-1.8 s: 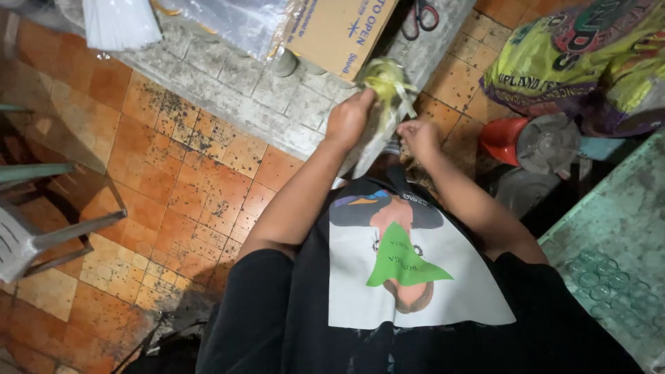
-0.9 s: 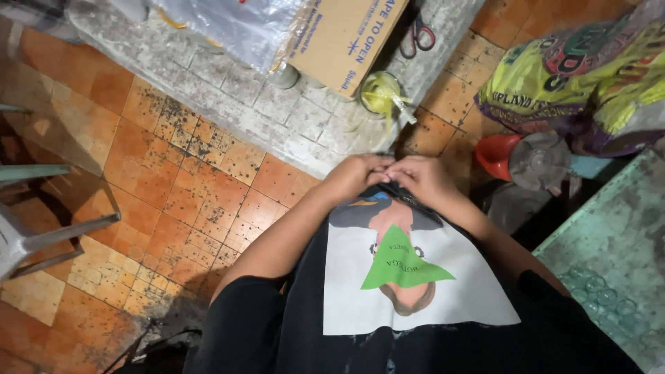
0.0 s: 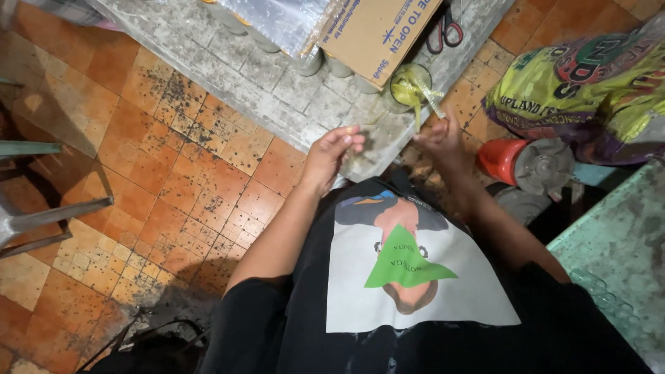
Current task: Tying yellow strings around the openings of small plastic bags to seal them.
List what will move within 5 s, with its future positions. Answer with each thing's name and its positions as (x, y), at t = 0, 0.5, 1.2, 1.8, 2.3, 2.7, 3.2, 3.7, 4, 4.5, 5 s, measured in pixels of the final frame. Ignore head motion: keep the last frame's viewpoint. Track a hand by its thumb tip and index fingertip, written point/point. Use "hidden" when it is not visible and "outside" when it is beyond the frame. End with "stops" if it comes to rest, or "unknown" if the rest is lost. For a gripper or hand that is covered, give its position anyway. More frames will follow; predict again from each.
bunch of yellow strings: (417, 90) (417, 90) (527, 38) (559, 89) (468, 83) (614, 103) (564, 108) (482, 104) (427, 131) (373, 138) (350, 159)
single yellow string: (355, 143) (358, 151) (383, 111) (402, 64) (400, 68) (424, 75) hidden hidden hidden hidden hidden
left hand: (352, 137)/(355, 127) (357, 144)/(358, 132) (377, 109)/(379, 106) (401, 48)/(403, 48) (400, 56)/(397, 50) (411, 71)/(424, 69) (401, 97)/(408, 96) (452, 72)/(443, 57) (418, 113)/(419, 110) (352, 140)/(339, 108) (328, 144)/(315, 114)
right hand: (413, 138)/(451, 112) (391, 112)/(441, 64) (584, 24)/(553, 18) (573, 66)/(556, 60) (486, 84)/(479, 82) outside/(663, 73) (588, 74)/(586, 79) (495, 89)/(498, 92) (433, 82)/(424, 82) (353, 101)/(350, 100) (318, 125)/(323, 127)

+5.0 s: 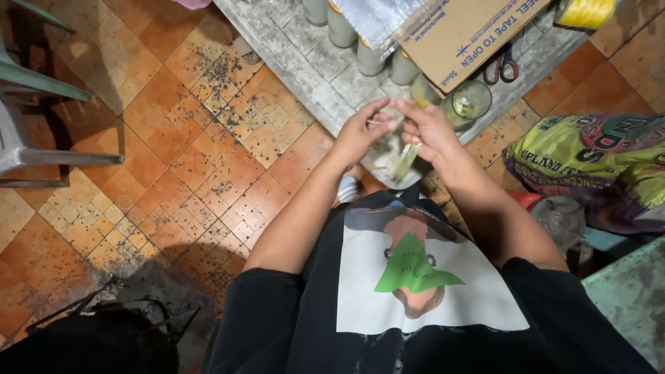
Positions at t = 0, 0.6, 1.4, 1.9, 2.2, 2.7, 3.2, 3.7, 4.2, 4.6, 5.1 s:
bunch of yellow strings: (407, 148) (394, 132) (403, 134) (385, 116) (405, 132) (390, 129) (405, 143) (509, 123) (477, 117) (521, 108) (526, 112)
left hand: (396, 124)/(387, 96) (388, 103)/(388, 101) (376, 105)/(378, 102) (330, 72)/(352, 74) (360, 91)/(369, 92) (394, 141)/(388, 93) (401, 151)/(402, 114) (405, 141)/(403, 137) (442, 129)/(428, 117) (422, 128)/(418, 128) (421, 142)/(419, 142)
right hand: (397, 100)/(399, 104) (388, 106)/(380, 110) (404, 108)/(391, 114) (412, 105)/(398, 108) (415, 101)/(396, 98) (384, 122)/(377, 119) (414, 132)/(406, 131) (480, 135)/(498, 112) (468, 123)/(474, 118) (507, 115)/(515, 113) (513, 118)/(528, 121)

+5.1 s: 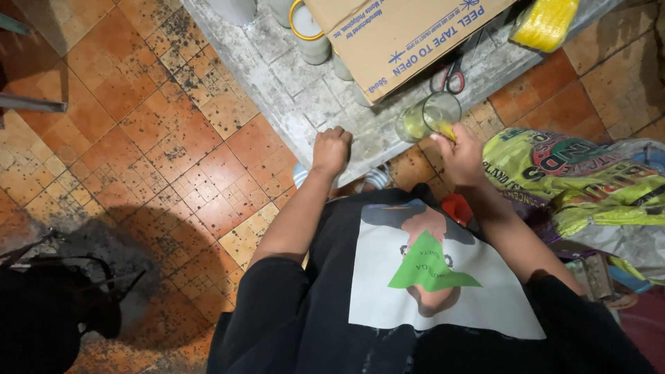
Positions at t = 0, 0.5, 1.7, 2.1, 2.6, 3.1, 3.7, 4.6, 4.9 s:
bunch of yellow strings: (445, 130) (405, 127) (321, 164) (273, 146) (258, 154) (266, 143) (288, 96) (242, 105) (238, 101)
left hand: (349, 141)/(347, 141) (297, 148)/(297, 149) (246, 127)/(250, 126) (236, 122)/(241, 117) (229, 135)/(241, 126) (245, 131)/(248, 125) (274, 82)/(273, 75) (244, 54)/(251, 61) (242, 50)/(248, 62)
right hand: (431, 134)/(446, 139) (397, 132)/(409, 135) (307, 150)/(302, 142) (252, 122)/(255, 124) (248, 119)/(248, 124) (266, 104)/(259, 105) (277, 84)/(279, 90) (236, 63)/(236, 78) (238, 58)/(231, 68)

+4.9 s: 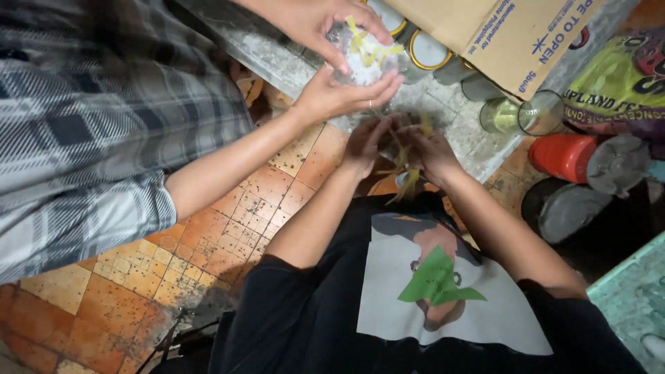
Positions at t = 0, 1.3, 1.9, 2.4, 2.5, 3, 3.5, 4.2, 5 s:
bunch of yellow strings: (409, 161) (437, 151) (431, 159) (465, 169) (474, 171) (493, 162) (468, 139) (493, 131) (459, 114)
left hand: (395, 111)/(396, 119) (442, 121)/(442, 118) (455, 110)/(454, 113) (483, 143)/(480, 113) (508, 151)/(501, 130) (521, 157)/(517, 144) (463, 131)/(457, 126) (516, 133)/(524, 127) (509, 143)/(510, 140)
right hand: (402, 122)/(396, 135) (455, 121)/(447, 110) (451, 127)/(450, 128) (476, 147)/(470, 168) (490, 150)/(483, 166) (500, 166)/(505, 166) (519, 146)/(510, 146) (519, 139)/(519, 132) (520, 119)/(514, 111)

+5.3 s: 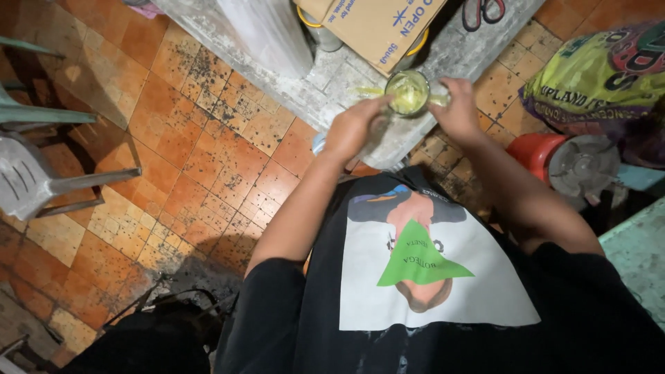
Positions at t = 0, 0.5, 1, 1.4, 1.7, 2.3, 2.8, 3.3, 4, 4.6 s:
left hand: (387, 117)/(390, 102) (339, 107)/(338, 98) (354, 97)/(354, 99) (341, 96)/(342, 97) (325, 116)/(326, 115) (249, 175)/(246, 174) (211, 204)/(210, 196) (212, 168)/(218, 164) (155, 103)/(158, 105) (163, 106)/(162, 103)
right hand: (429, 108)/(440, 80) (418, 153)/(420, 142) (403, 161)/(403, 146) (388, 158)/(388, 136) (380, 167)/(377, 148) (263, 144)/(267, 59) (205, 28)/outside (236, 97)/(235, 68) (186, 58)/(175, 39) outside

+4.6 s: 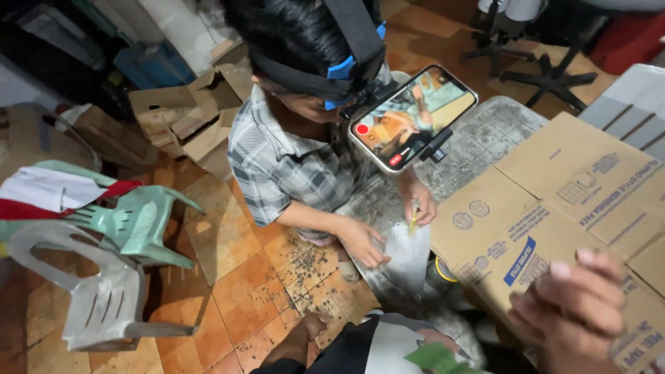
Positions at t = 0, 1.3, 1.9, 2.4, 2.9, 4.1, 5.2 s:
left hand: (333, 325)/(325, 318) (335, 317)/(335, 316) (326, 314)/(322, 313) (325, 317)/(318, 317) (327, 318)/(322, 322) (330, 319)/(325, 320) (330, 354)/(322, 340)
right hand: (519, 306)/(526, 310) (466, 211)/(472, 202) (422, 178)/(426, 150) (419, 179)/(424, 154) (419, 184)/(423, 162) (406, 193)/(410, 169) (447, 303)/(448, 291)

